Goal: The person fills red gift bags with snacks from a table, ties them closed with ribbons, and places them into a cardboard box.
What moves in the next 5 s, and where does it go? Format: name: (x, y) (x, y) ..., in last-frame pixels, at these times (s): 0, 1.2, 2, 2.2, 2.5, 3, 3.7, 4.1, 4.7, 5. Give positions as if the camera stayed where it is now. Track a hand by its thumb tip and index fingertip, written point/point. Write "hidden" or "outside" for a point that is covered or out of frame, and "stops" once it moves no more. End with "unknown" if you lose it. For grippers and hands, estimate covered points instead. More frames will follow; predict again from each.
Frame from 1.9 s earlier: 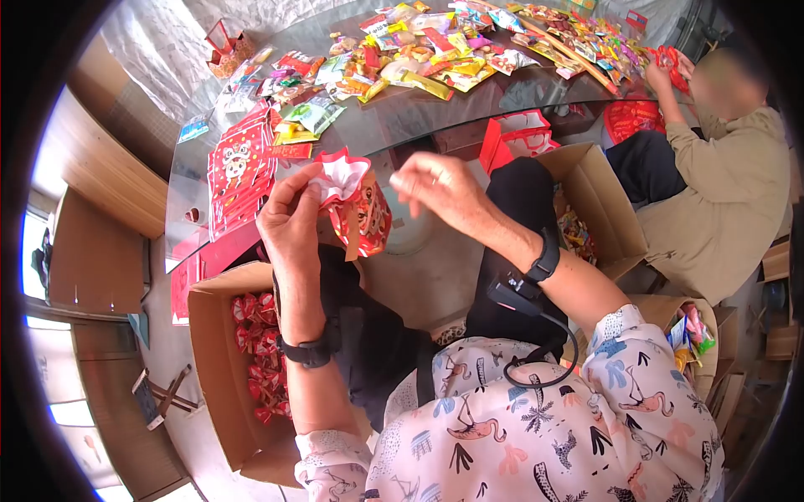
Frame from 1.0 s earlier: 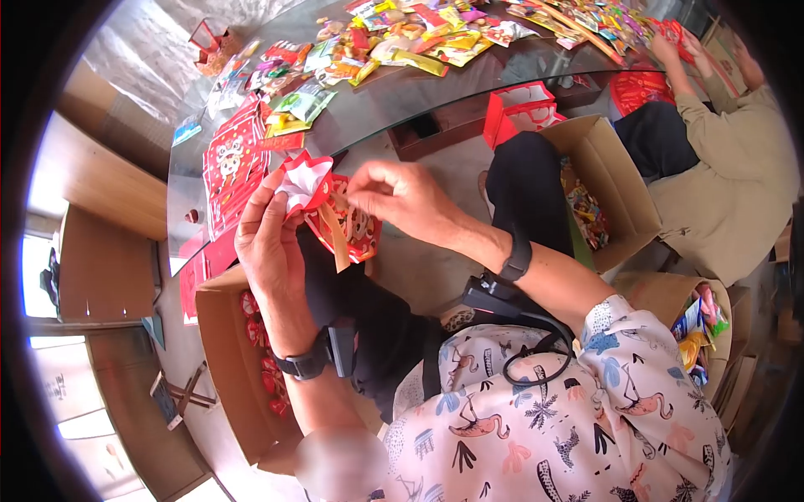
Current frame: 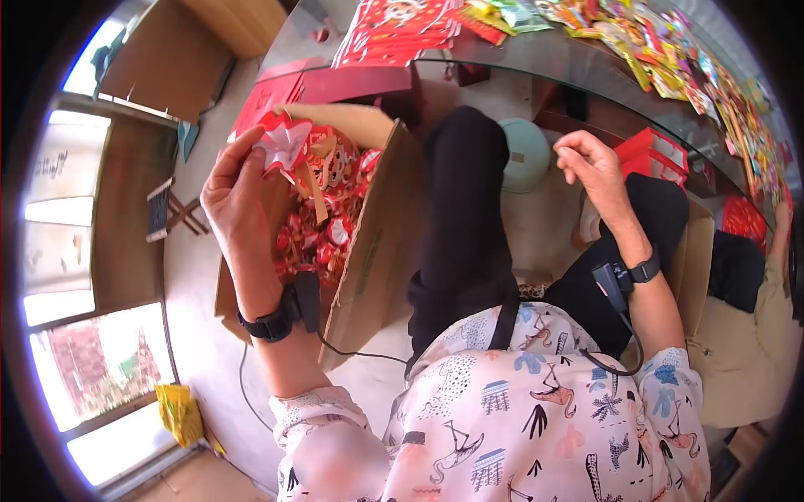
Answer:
ribbon-tied red gift bag: (317, 161) (314, 304) (332, 287) (337, 286) (333, 283) (307, 269) hidden hidden hidden hidden
left hand: (257, 152)/(257, 132) (297, 310)/(301, 299) (320, 288)/(326, 280) (327, 281)/(334, 274) (323, 278)/(329, 269) (302, 233)/(302, 222) (423, 30)/(415, 24) (423, 42)/(419, 33) (362, 331)/(368, 314) outside
right hand: (562, 150)/(557, 149) (544, 173)/(540, 174) (550, 176)/(548, 178) (544, 178)/(542, 180) (548, 178)/(546, 179) (545, 176)/(544, 177) (550, 184)/(550, 187) (554, 192)/(554, 192) (556, 203)/(556, 201) (549, 197)/(550, 195)

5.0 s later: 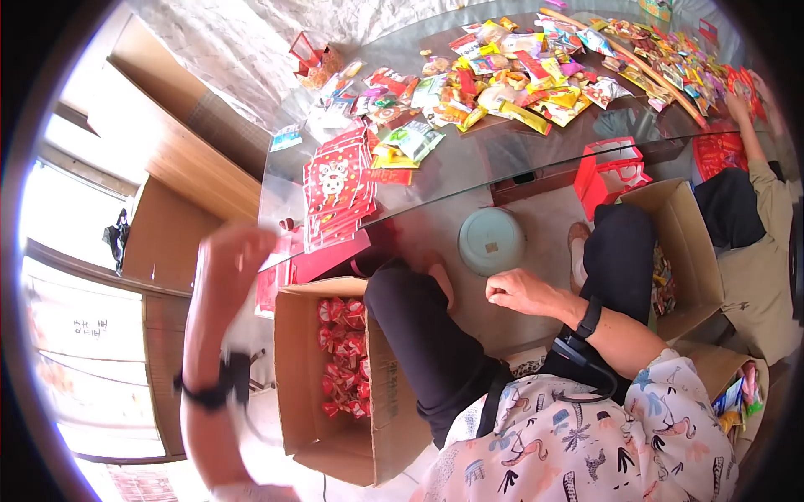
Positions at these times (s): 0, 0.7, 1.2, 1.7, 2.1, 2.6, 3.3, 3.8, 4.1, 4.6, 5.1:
red lion-print gift bag: (337, 178) (337, 178) (342, 165) (341, 168) (336, 168) (423, 233) (495, 253) (484, 255) (484, 257) (492, 264) (487, 271)
left hand: (267, 250)/(269, 237) (350, 172)/(338, 168) (356, 169)/(334, 165) (336, 171)/(336, 173) (312, 166)/(313, 167) (393, 233)/(416, 226) (442, 243)/(442, 240) (479, 257)/(481, 258) (483, 262)/(478, 258) (472, 260)/(466, 257) (477, 260)/(470, 257)
right hand: (494, 299)/(496, 296) (500, 293)/(503, 290) (503, 299)/(506, 295) (504, 300)/(506, 294) (503, 296)/(506, 292) (526, 205)/(506, 208) (518, 238)/(524, 239) (496, 269)/(507, 259) (494, 264)/(503, 258) (510, 251)/(516, 248) (492, 290)/(491, 284)

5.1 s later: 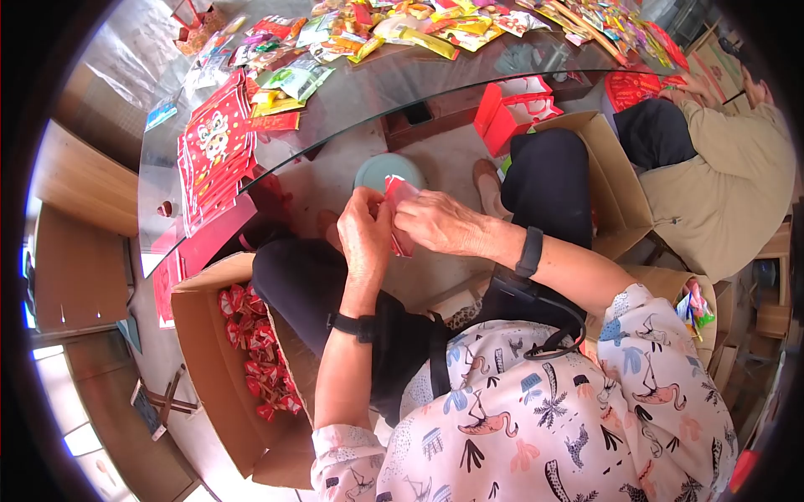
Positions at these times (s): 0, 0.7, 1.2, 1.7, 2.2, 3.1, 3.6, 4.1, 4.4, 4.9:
red lion-print gift bag: (398, 213) (423, 197) (424, 205) (416, 227) (414, 196) (392, 183) (386, 185) (387, 182) (384, 170) (385, 166)
orange snack packet: hidden hidden hidden hidden hidden (350, 38) (350, 38) (342, 34) (354, 16) (390, 4)
white snack packet with red-orange logo: (337, 48) (337, 48) (337, 48) (337, 48) (337, 48) (337, 48) (337, 48) (331, 48) (331, 38) (362, 23)
left hand: (385, 202)/(376, 199) (430, 223)/(425, 219) (403, 212)/(399, 203) (390, 210)/(384, 205) (394, 210)/(409, 178) (376, 177)/(380, 169) (368, 184)/(379, 165) (365, 189)/(371, 172) (366, 168)/(374, 161) (366, 158)/(376, 153)
right hand: (410, 234)/(407, 227) (430, 231)/(431, 230) (408, 230)/(408, 228) (426, 198)/(428, 176) (425, 165)/(418, 151) (383, 80)/(376, 58) (354, 55)/(338, 15) (351, 47)/(334, 31) (352, 26)/(341, 9) outside

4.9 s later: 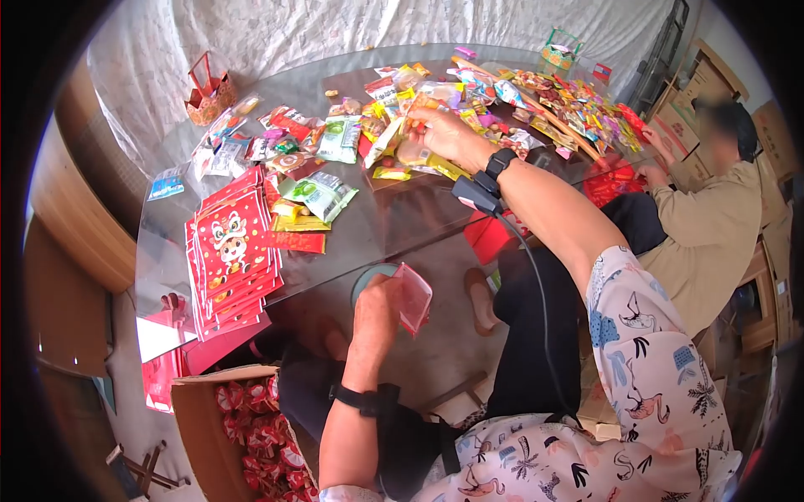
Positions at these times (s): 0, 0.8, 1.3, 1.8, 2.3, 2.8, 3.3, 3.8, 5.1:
orange snack packet: (413, 127) (444, 250) (434, 277) (421, 291) hidden hidden hidden hidden hidden
white snack packet with red-orange logo: (383, 142) (402, 166) (402, 166) (402, 166) (402, 166) (402, 166) (403, 151) (437, 285) hidden
left hand: (394, 289)/(401, 285) (397, 292)/(398, 263) (404, 297)/(400, 262) (409, 298)/(401, 264) (407, 299)/(403, 264) (403, 304)/(398, 268) (401, 301)/(393, 268) (403, 296)/(395, 264) (406, 298)/(409, 271)
right hand: (409, 113)/(408, 109) (441, 257)/(429, 249) (428, 287)/(418, 274) (428, 290)/(416, 268) (438, 279)/(435, 270) (436, 212)/(422, 191) (440, 172)/(425, 150) (471, 273)/(457, 267) (433, 287)/(444, 283)

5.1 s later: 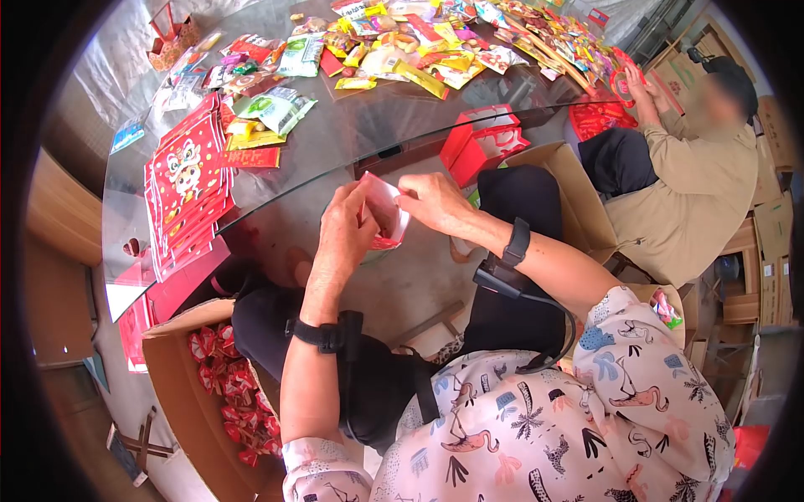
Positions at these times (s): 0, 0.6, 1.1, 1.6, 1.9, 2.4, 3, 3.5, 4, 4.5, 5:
red lion-print gift bag: (383, 213) (399, 209) (381, 214) (379, 206) (373, 205) (374, 208) (375, 205) (378, 208) (387, 210) (385, 215) (384, 205)
small yellow candy packet: (356, 83) (356, 83) (356, 83) (341, 84) (335, 88) (376, 211) hidden hidden hidden hidden hidden
long yellow snack bar: (422, 79) (422, 79) (422, 79) (422, 79) (422, 79) (422, 79) (425, 75) (408, 160) (386, 196) hidden hidden
left hand: (367, 211)/(370, 180) (384, 226)/(384, 199) (364, 217)/(360, 185) (362, 211)/(357, 179) (353, 214)/(351, 181) (361, 203)/(355, 179) (359, 205)/(353, 177) (364, 207)/(356, 177) (378, 214)/(374, 180) (377, 216)/(376, 179) (368, 213)/(366, 178)
right hand: (398, 199)/(411, 196) (416, 192)/(418, 196) (381, 105)/(377, 93) (349, 90)/(339, 80) (337, 93)/(334, 88) (385, 186)/(375, 182) (440, 108)/(434, 92) (432, 158)/(423, 159) (399, 194)/(401, 195) (393, 210)/(395, 207) (411, 224)/(417, 224)

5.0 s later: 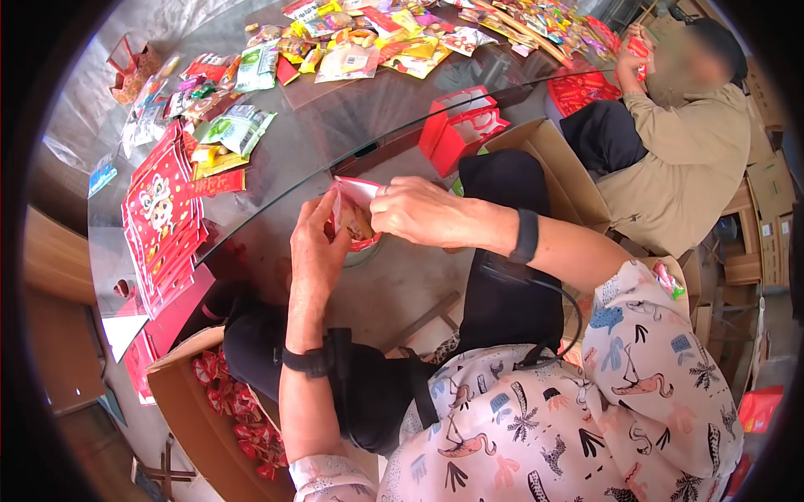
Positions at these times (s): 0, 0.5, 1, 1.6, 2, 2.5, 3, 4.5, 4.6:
red lion-print gift bag: (356, 215) (359, 220) (354, 222) (361, 214) (353, 212) (351, 209) (355, 220) (372, 219) (374, 220)
small multicolored snack packet: hidden hidden hidden hidden (297, 42) (304, 56) (356, 215) hidden hidden
left hand: (340, 225)/(333, 189) (348, 230)/(341, 193) (347, 232)/(338, 194) (341, 223)/(337, 192) (338, 225)/(328, 189) (331, 223)/(321, 187) (339, 227)/(332, 187) (350, 234)/(351, 194) (353, 233)/(352, 195)
right hand: (386, 231)/(393, 230) (390, 229)/(388, 229) (373, 241)/(376, 243) (334, 65)/(321, 57) (289, 71)/(282, 55) (306, 58)/(298, 51) (364, 210)/(349, 206) (397, 196)/(404, 195) (405, 198)/(408, 195)

